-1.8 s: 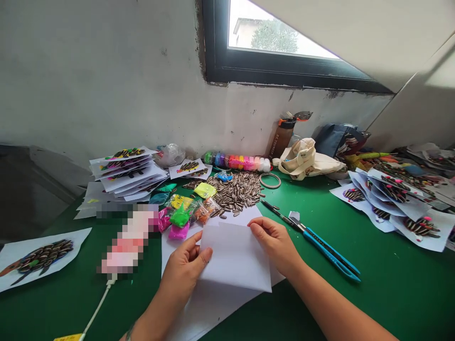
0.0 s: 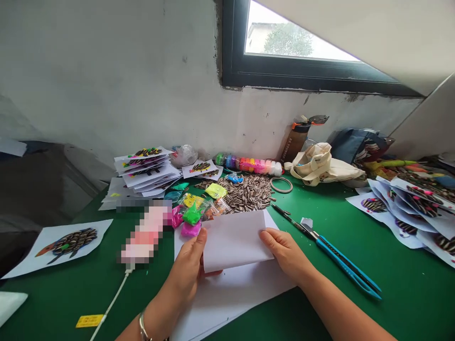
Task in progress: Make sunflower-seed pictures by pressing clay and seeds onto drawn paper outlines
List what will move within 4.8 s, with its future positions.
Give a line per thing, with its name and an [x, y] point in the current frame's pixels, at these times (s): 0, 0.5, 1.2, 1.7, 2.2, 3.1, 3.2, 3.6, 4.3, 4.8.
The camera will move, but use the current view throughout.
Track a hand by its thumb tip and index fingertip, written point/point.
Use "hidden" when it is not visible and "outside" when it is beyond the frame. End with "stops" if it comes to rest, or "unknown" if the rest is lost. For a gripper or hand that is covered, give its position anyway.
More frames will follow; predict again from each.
small white paper sheet: [236, 241] [237, 238] [242, 230] [244, 229] [241, 229] [241, 228] [241, 228] [240, 228] [241, 229] [239, 239]
left hand: [210, 228]/[216, 231] [202, 227]/[197, 219] [219, 241]/[212, 232] [221, 242]/[213, 235] [222, 245]/[213, 254] [225, 245]/[213, 255] [226, 245]/[213, 256] [225, 244]/[213, 256] [215, 238]/[208, 235] [251, 284]/[255, 252]
right hand: [259, 233]/[257, 247] [259, 231]/[257, 246] [265, 227]/[256, 233] [267, 226]/[257, 231] [266, 225]/[258, 235] [265, 223]/[259, 236] [264, 224]/[258, 234] [263, 224]/[253, 222] [264, 225]/[254, 221] [257, 240]/[251, 238]

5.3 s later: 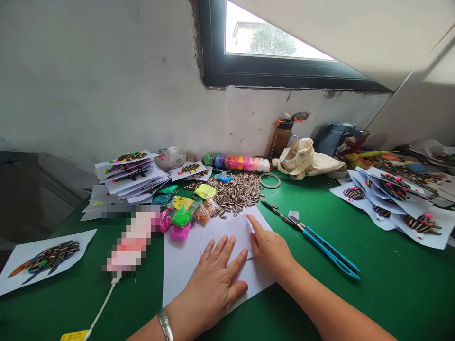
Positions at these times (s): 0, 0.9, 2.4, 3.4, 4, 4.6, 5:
blue utility knife: [326, 247] [326, 247] [326, 247] [326, 247] [326, 247] [326, 247] [307, 230]
left hand: [242, 284]/[248, 251] [248, 282]/[253, 252] [250, 284]/[252, 250] [252, 288]/[254, 255] [251, 284]/[250, 250] stops
right hand: [254, 235]/[248, 216] [255, 226]/[252, 230] [251, 223]/[245, 219] [251, 222]/[251, 227] [245, 217]/[246, 221] [245, 217]/[245, 221] [306, 229]/[309, 224]

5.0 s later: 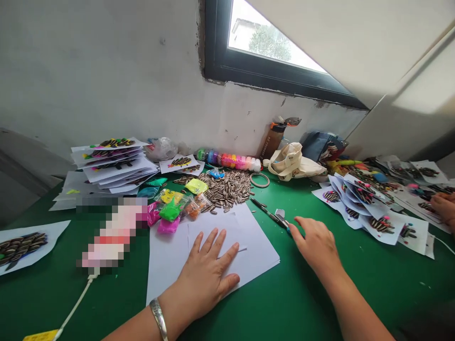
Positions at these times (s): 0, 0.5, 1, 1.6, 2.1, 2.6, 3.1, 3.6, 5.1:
blue utility knife: [291, 227] [274, 244] [274, 254] [274, 255] [277, 253] [278, 254] [270, 250] [277, 253] [277, 253]
right hand: [290, 226]/[293, 222] [284, 254]/[280, 239] [285, 264]/[277, 249] [279, 261]/[270, 247] [287, 262]/[278, 248] [288, 262]/[278, 248] [280, 257]/[270, 243] [288, 262]/[279, 248] [287, 261]/[278, 247]

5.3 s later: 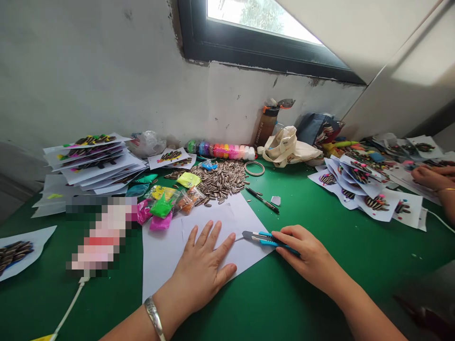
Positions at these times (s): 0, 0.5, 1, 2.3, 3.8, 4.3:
blue utility knife: [270, 242] [264, 241] [263, 245] [237, 253] [211, 261] [212, 277]
right hand: [281, 247]/[271, 234] [275, 246]/[264, 235] [272, 250]/[261, 239] [251, 260]/[240, 251] [226, 269]/[215, 258] [228, 282]/[218, 274]

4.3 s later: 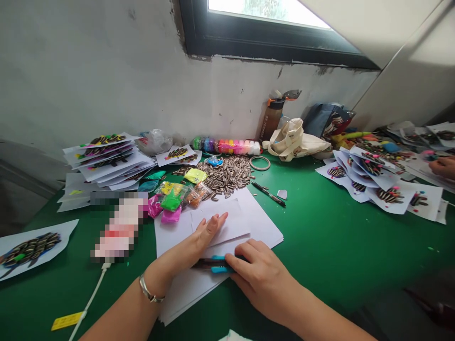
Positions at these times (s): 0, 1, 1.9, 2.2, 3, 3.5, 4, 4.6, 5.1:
blue utility knife: [220, 265] [315, 222] stops
black pen: [269, 194] [269, 194] [269, 194] [269, 194] [269, 194] [269, 194] [256, 187] [218, 220] [243, 206]
left hand: [215, 224]/[229, 214] [224, 236]/[230, 234] [202, 238]/[215, 221] [233, 254]/[237, 236] [243, 267]/[242, 235] [243, 252]/[241, 223] [245, 254]/[242, 224] [239, 248]/[236, 226] [210, 238]/[212, 221]
right hand: [236, 270]/[226, 263] [254, 232]/[245, 225] [231, 200]/[231, 208] [233, 206]/[232, 212] [233, 206]/[234, 210] [231, 205]/[232, 208] [261, 190]/[262, 193] [225, 205]/[219, 202] [228, 198]/[226, 201]

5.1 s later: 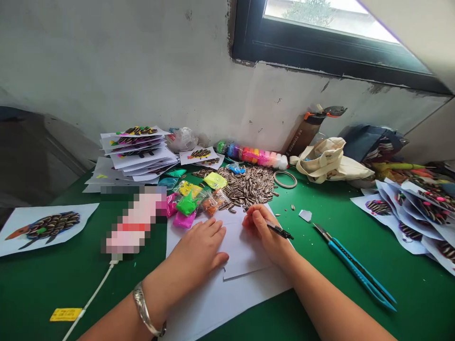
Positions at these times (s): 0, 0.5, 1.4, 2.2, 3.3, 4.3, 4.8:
black pen: [272, 227] [271, 223] [261, 242] [256, 244] [260, 239] [282, 227] [290, 227]
left hand: [224, 253]/[228, 233] [219, 255]/[224, 227] [221, 264]/[224, 226] stops
right hand: [253, 213]/[248, 215] [261, 211]/[246, 215] [237, 240]/[238, 239] [235, 244]/[234, 243] [239, 235]/[240, 239] [266, 229]/[268, 235] [264, 228]/[266, 234]

